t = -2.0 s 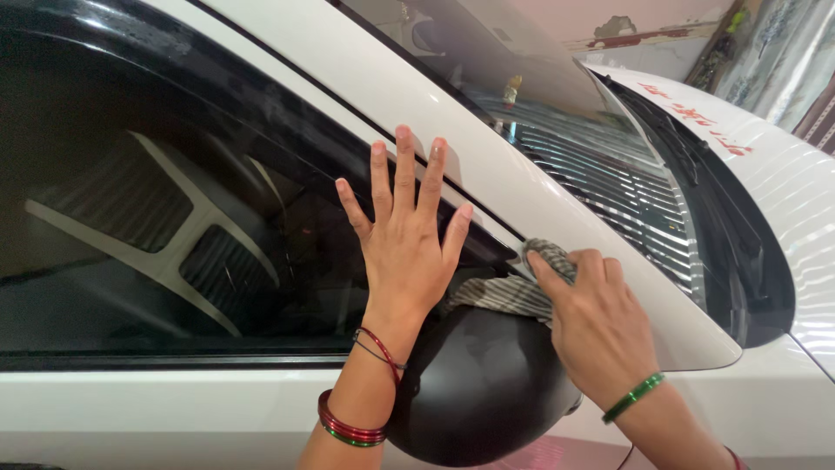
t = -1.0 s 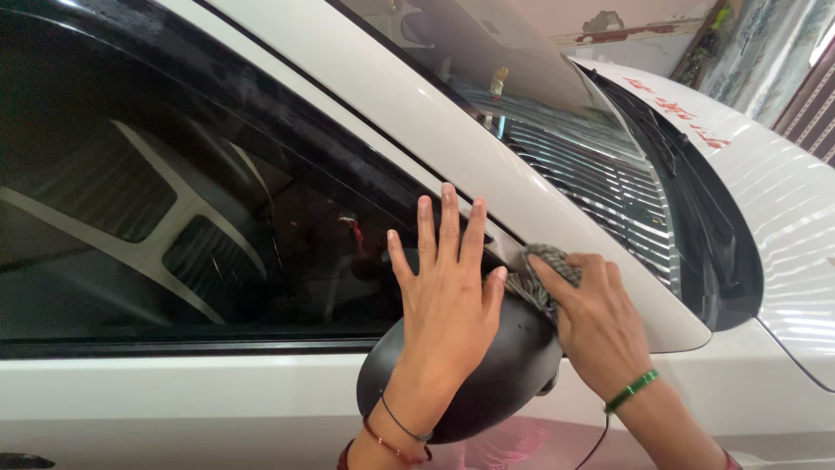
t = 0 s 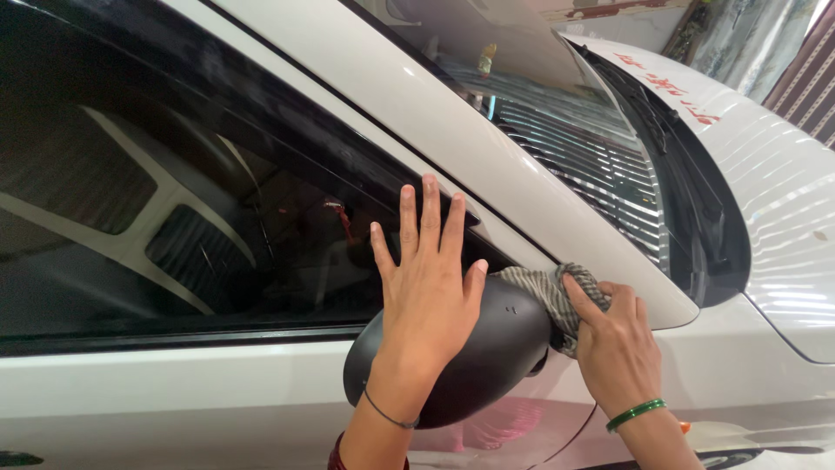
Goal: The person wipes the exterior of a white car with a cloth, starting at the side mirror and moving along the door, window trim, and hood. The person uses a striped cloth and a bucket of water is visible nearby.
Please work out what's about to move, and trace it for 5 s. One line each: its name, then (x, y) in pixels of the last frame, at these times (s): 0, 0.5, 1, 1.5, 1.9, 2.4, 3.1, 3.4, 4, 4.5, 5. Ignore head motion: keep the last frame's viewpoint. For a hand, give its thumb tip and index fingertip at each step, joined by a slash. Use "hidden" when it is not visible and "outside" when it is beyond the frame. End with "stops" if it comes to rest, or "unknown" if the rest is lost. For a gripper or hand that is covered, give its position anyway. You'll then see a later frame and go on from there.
grey striped cloth: (558, 298) (577, 321) (582, 345) (571, 355) (577, 339) (557, 288) (555, 290) (570, 320) (541, 281) (532, 271) (569, 308)
left hand: (482, 266)/(456, 193) (479, 270)/(456, 195) (480, 270)/(457, 196) (478, 270)/(455, 195) (479, 269)/(456, 195) (475, 271)/(454, 197) (472, 274)/(454, 199) (473, 273)/(453, 200) (467, 272)/(452, 201) (466, 273)/(449, 200) (455, 269)/(447, 201)
right hand: (591, 323)/(565, 282) (611, 343)/(588, 304) (609, 363)/(596, 334) (586, 390)/(585, 375) (599, 359)/(588, 331) (566, 311)/(539, 278) (561, 316)/(534, 286) (589, 331)/(555, 303) (560, 305)/(522, 280) (552, 298)/(512, 278) (588, 317)/(560, 284)

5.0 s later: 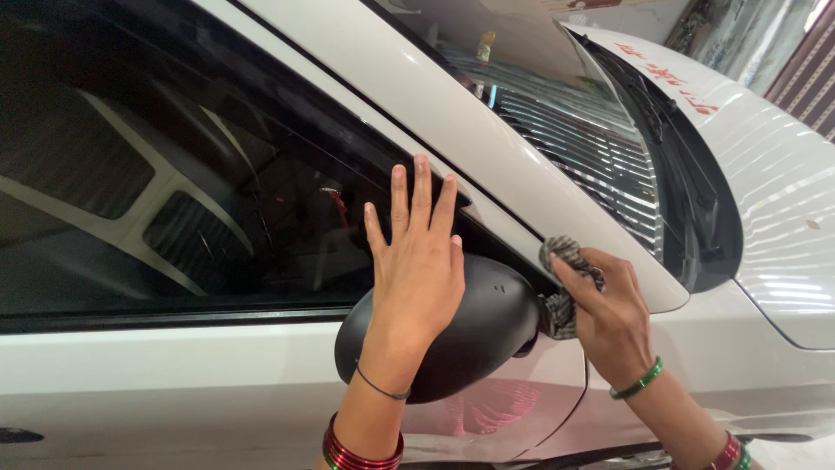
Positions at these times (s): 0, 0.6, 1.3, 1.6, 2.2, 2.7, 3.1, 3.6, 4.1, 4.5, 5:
grey striped cloth: (565, 281) (563, 247) (564, 253) (592, 280) (623, 330) (632, 259) (594, 225) (631, 267) (664, 310) (673, 326) (631, 267)
left hand: (455, 241)/(448, 175) (453, 240)/(448, 178) (455, 241)/(448, 178) (456, 243)/(449, 181) (455, 245)/(449, 182) (456, 243)/(449, 180) (454, 245)/(447, 182) (457, 246)/(451, 182) (461, 245)/(457, 183) (470, 246)/(464, 183) (473, 250)/(465, 184)
right hand: (583, 290)/(556, 257) (576, 237)/(567, 200) (562, 255)/(573, 212) (607, 265)/(621, 230) (668, 284)/(675, 278) (578, 232)/(599, 194) (530, 210)/(553, 162) (567, 247)/(600, 207) (613, 280)/(649, 245) (636, 284)/(672, 256) (580, 241)/(606, 201)

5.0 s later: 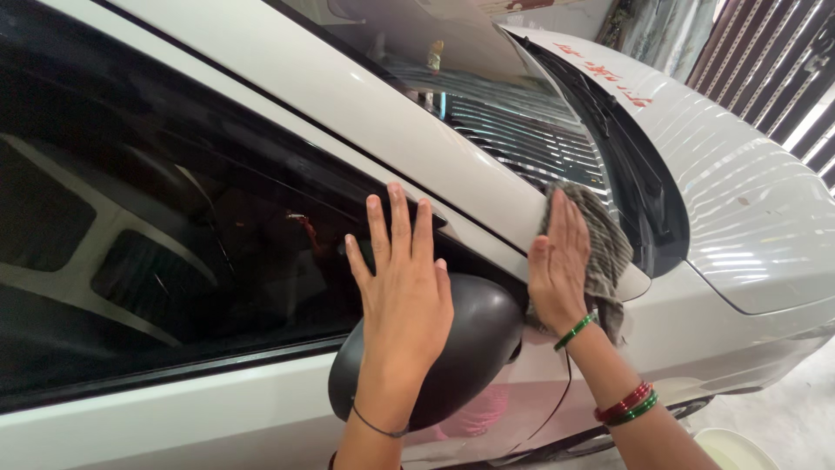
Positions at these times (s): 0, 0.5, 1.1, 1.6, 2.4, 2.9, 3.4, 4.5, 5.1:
grey striped cloth: (590, 255) (503, 197) (566, 250) (611, 298) (589, 329) (628, 318) (648, 320) (620, 337) (619, 343)
right hand: (540, 237)/(559, 193) (459, 189)/(467, 138) (522, 236)/(540, 188) (578, 280)/(610, 234) (570, 296)/(620, 283) (622, 280)/(656, 263) (640, 275)/(671, 264) (612, 304)/(648, 286) (610, 306)/(648, 295)

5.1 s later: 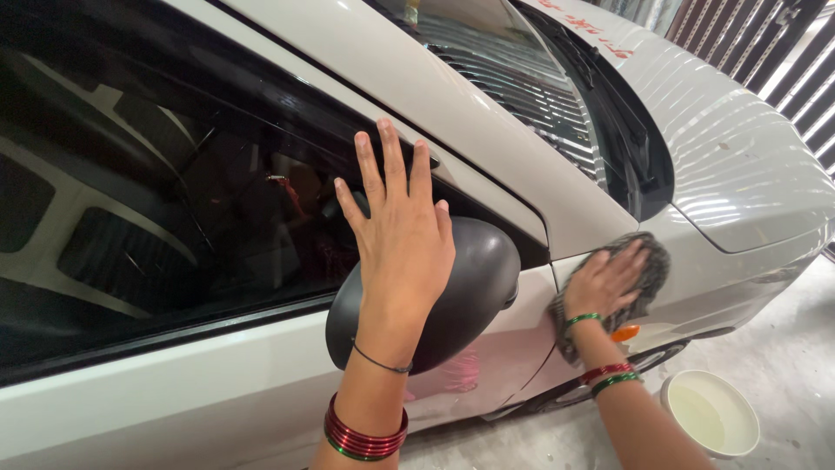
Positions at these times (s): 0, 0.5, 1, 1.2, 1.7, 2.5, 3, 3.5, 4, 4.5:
grey striped cloth: (613, 287) (582, 296) (612, 288) (598, 294) (556, 290) (534, 313) (538, 319) (609, 300) (589, 305) (600, 285)
left hand: (441, 206)/(420, 141) (438, 206)/(417, 139) (439, 208)/(418, 141) (439, 208)/(418, 142) (436, 211)/(415, 145) (431, 210)/(409, 147) (428, 212)/(407, 147) (432, 211)/(410, 149) (572, 242)/(564, 175) (561, 255)/(558, 215)
right hand: (604, 253)/(640, 241) (563, 267)/(603, 248) (596, 253)/(636, 239) (570, 264)/(611, 246) (507, 301)/(526, 258) (484, 321)/(506, 283) (502, 327)/(518, 295) (586, 291)/(614, 266) (530, 312)/(553, 274) (574, 282)/(593, 253)

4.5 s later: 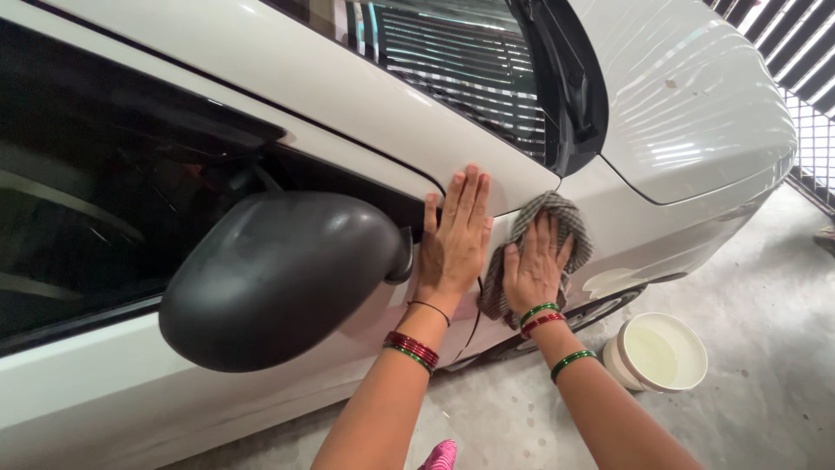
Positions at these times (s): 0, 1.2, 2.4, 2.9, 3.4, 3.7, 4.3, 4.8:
grey striped cloth: (539, 251) (550, 250) (601, 260) (540, 290) (540, 301) (536, 304) (509, 311) (544, 304)
left hand: (488, 220)/(482, 175) (489, 214)/(481, 173) (483, 211)/(476, 171) (482, 210)/(477, 170) stops
right hand: (511, 248)/(534, 215) (513, 252)/(533, 218) (610, 226)/(638, 233) (552, 263)/(575, 272) (575, 278)/(577, 284) (576, 282)/(568, 290) (538, 286)/(544, 299) (571, 279)/(573, 292)

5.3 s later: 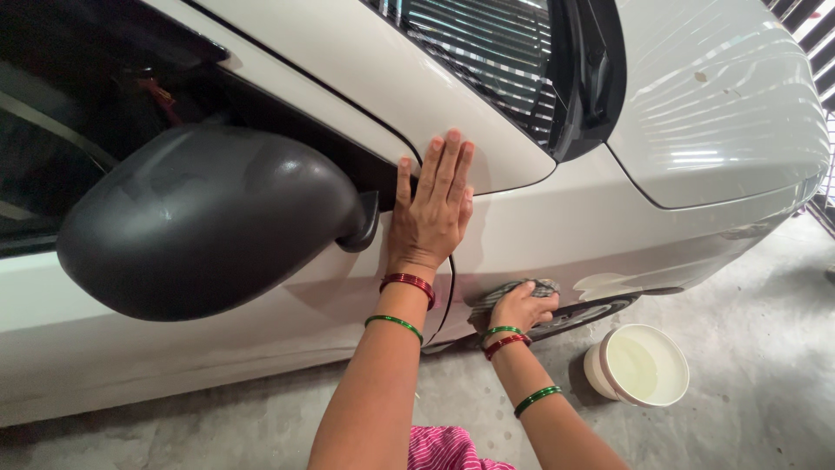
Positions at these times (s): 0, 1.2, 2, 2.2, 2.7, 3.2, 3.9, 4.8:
grey striped cloth: (511, 303) (499, 299) (561, 281) (536, 269) (462, 280) (577, 244) (565, 225) (670, 198)
right hand: (530, 284)/(555, 295) (506, 288)/(533, 271) (570, 266)/(597, 247) (519, 271)/(545, 240) (457, 289)/(460, 255) (568, 233)/(592, 206) (506, 225)/(532, 184) (636, 167)/(656, 144)

